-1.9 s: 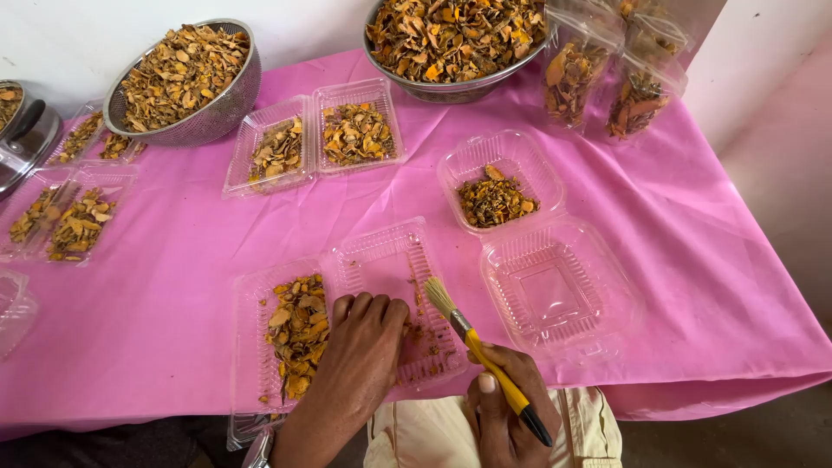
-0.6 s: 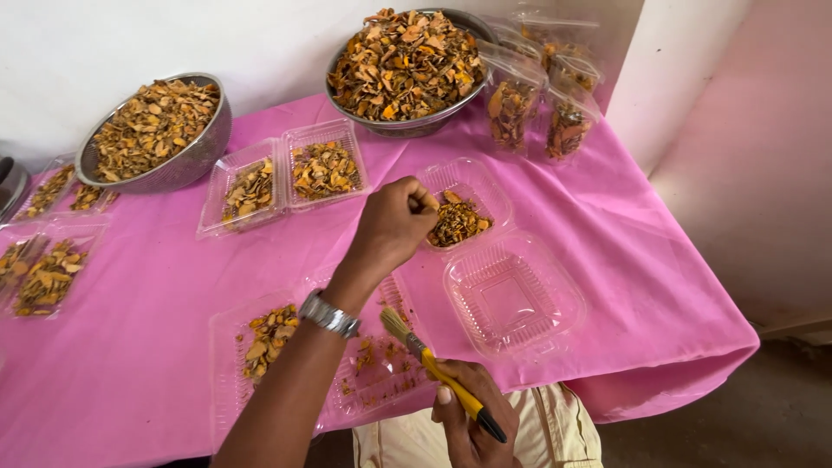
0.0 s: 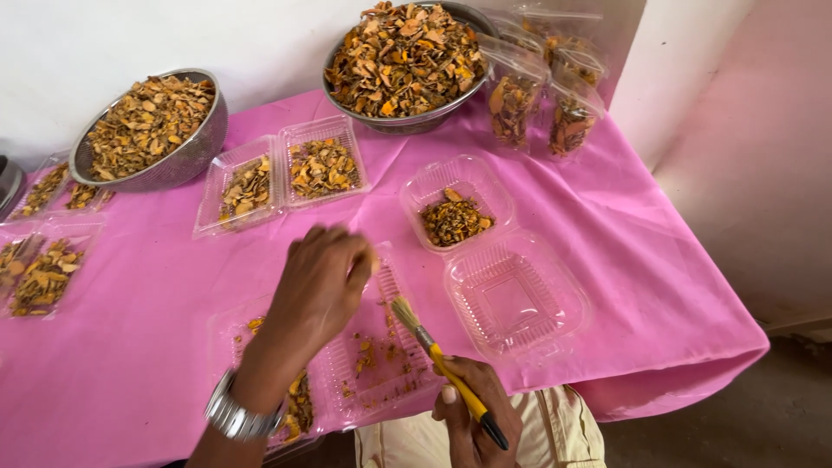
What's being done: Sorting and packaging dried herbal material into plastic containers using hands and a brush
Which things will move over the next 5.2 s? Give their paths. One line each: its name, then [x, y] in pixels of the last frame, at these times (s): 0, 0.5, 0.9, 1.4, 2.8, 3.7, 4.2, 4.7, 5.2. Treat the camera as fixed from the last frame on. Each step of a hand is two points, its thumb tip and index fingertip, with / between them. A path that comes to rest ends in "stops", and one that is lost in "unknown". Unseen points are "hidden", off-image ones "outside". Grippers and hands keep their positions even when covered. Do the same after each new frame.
yellow-handled paintbrush: [446, 368] [450, 370] [450, 370] [459, 370] [416, 371] [375, 327] [399, 306] stops
left hand: [368, 262]/[361, 284] [363, 375]/[360, 345] [354, 352]/[369, 350] [347, 299]/[341, 314] [233, 320]/[228, 297] [247, 267]/[251, 265] [257, 259]/[261, 271] [229, 242]/[231, 264] [212, 246]/[214, 257]
right hand: [448, 389]/[442, 363] [444, 388]/[437, 363] [447, 388]/[437, 365] [463, 395]/[451, 368] [421, 398]/[392, 379] [337, 402]/[339, 333] [419, 305]/[460, 326] [388, 359]/[377, 292] [439, 198]/[413, 164]

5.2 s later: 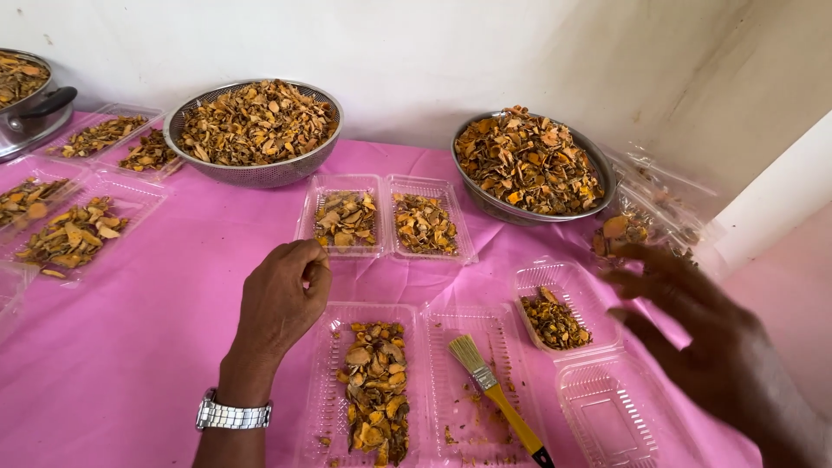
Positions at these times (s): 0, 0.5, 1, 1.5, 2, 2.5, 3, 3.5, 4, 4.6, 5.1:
left hand: [316, 271]/[315, 284] [313, 257]/[308, 258] [310, 259]/[312, 264] [328, 261]/[307, 292] [317, 264]/[339, 256] [300, 235]/[333, 232] [301, 244]/[294, 234] [158, 307]/[151, 294] [174, 342]/[159, 320] [322, 314]/[322, 296] [385, 311]/[383, 292]
right hand: [622, 315]/[607, 276] [627, 295]/[622, 278] [621, 301]/[613, 287] [618, 301]/[613, 285] [616, 296]/[610, 282] [596, 305]/[600, 284] [608, 303]/[607, 286] [609, 299]/[606, 286] [603, 296]/[601, 291] [598, 302]/[596, 288] [594, 296]/[593, 279]

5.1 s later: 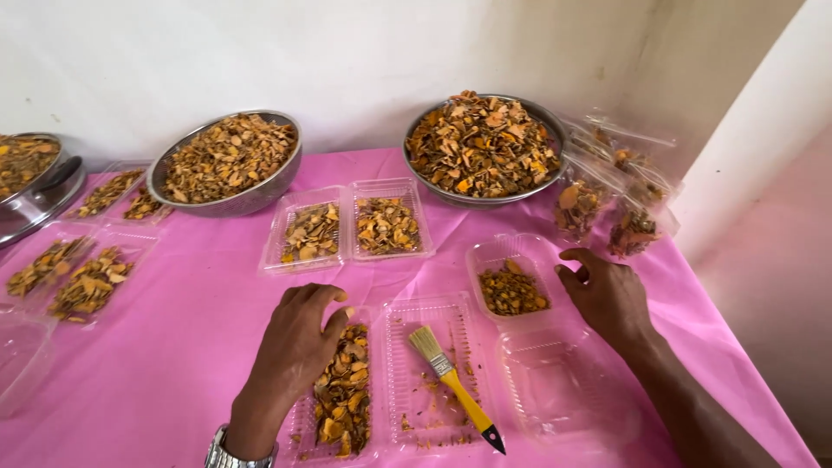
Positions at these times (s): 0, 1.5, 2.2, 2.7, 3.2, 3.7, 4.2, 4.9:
yellow-handled paintbrush: [452, 381] [451, 365] [508, 295] [532, 296] [554, 346] [521, 292] [510, 292] [512, 304]
rectangular clear clamshell container of dried herbs: [380, 381] [380, 381] [345, 407] [348, 404] [353, 413] [358, 411] [363, 392] [361, 384]
left hand: [344, 315]/[344, 297] [290, 430]/[261, 395] [229, 384]/[253, 346] [331, 320]/[371, 301] [279, 420]/[262, 383] [278, 372]/[302, 349] [295, 344]/[325, 318] [322, 323]/[332, 301]
right hand: [561, 269]/[561, 252] [465, 390]/[434, 357] [529, 310]/[511, 262] [549, 312]/[527, 301] [663, 458]/[537, 324] [514, 307]/[506, 281] [500, 296]/[498, 285] [501, 300]/[496, 294]

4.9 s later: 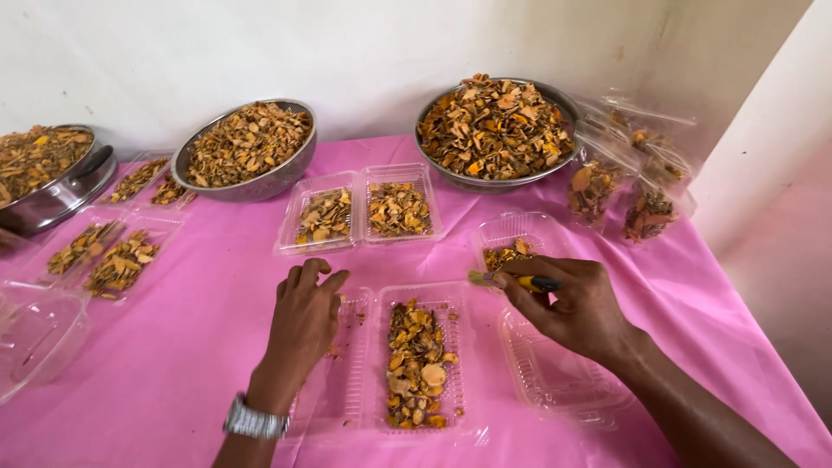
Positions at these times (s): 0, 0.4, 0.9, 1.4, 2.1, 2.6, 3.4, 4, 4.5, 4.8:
yellow-handled paintbrush: [516, 281] [518, 281] [532, 229] [516, 246] [515, 270] [481, 289] [480, 291] [545, 232] [506, 273] [480, 331]
large round dried herb slice: hidden hidden hidden hidden [407, 297] [415, 298] [418, 293] [510, 330] [588, 378] [588, 378]
left hand: [334, 303]/[344, 283] [423, 380]/[434, 351] [427, 371]/[425, 370] [423, 401]/[427, 400] [402, 306]/[401, 310] [411, 297]/[432, 290] [415, 293]/[420, 287] [506, 317]/[507, 330] [403, 343]/[413, 343] [408, 341]/[409, 335]
right hand: [505, 278]/[500, 271] [503, 280]/[502, 266] [531, 237]/[518, 222] [513, 254]/[505, 237] [516, 264]/[507, 278] [487, 290]/[478, 284] [480, 292]/[472, 288] [545, 233]/[539, 223] [501, 278]/[496, 263] [475, 345]/[469, 325]

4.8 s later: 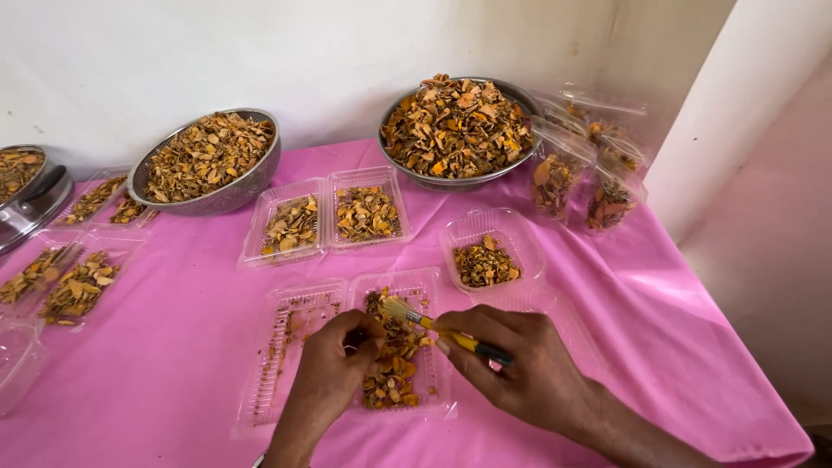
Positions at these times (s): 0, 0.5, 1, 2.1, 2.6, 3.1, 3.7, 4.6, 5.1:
yellow-handled paintbrush: [446, 331] [431, 385] [529, 373] [471, 416] [435, 409] [436, 412] [565, 426] [517, 430] [502, 428]
small orange dried herb piece: [369, 338] [368, 334] [431, 331] [551, 348] stops
elongated brown dried herb piece: hidden hidden hidden [380, 372] [369, 370] [367, 373] [531, 380] stops
left hand: [383, 346]/[383, 340] [370, 334]/[372, 324] [428, 327]/[435, 318] [386, 358]/[379, 362] [373, 357]/[378, 349] [376, 358]/[379, 351] [380, 335]/[388, 326] [387, 355]/[416, 338] [385, 351]/[392, 348]
right hand: [442, 346]/[435, 326] [433, 404]/[427, 384] [535, 390]/[531, 362] [476, 430]/[470, 408] [439, 431]/[433, 406] [438, 423]/[434, 405] [581, 440]/[567, 420] [527, 447]/[517, 424] [509, 441]/[502, 420]

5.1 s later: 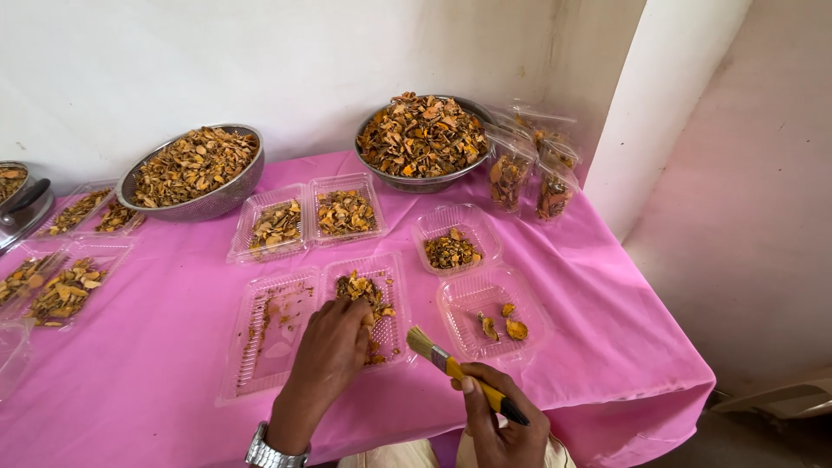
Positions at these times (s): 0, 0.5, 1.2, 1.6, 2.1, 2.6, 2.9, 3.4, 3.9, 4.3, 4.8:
yellow-handled paintbrush: [463, 373] [413, 358] [398, 363] [473, 351] [544, 361] [491, 367] [453, 369] [403, 352] [555, 359] [520, 364] [498, 369]
yellow dried herb chip: hidden [361, 311] [342, 313] [383, 301] [506, 339] stops
small dried herb flake: hidden hidden hidden hidden hidden hidden [362, 311] [351, 309] [488, 313] hidden hidden
left hand: [362, 330]/[369, 328] [355, 320]/[367, 300] [345, 317]/[356, 326] [386, 300]/[389, 302] [344, 305]/[355, 297] [366, 325]/[372, 319] [360, 317]/[365, 308] [352, 313]/[359, 307] [481, 309]/[490, 300] [372, 317]/[373, 284] [355, 310]/[360, 299]
right hand: [469, 382]/[463, 368] [418, 372]/[414, 355] [405, 380]/[400, 359] [479, 364]/[474, 345] [562, 376]/[550, 362] [502, 379]/[497, 364] [461, 380]/[455, 364] [411, 367]/[407, 348] [573, 371]/[563, 361] [538, 374]/[527, 362] [511, 381]/[503, 367]

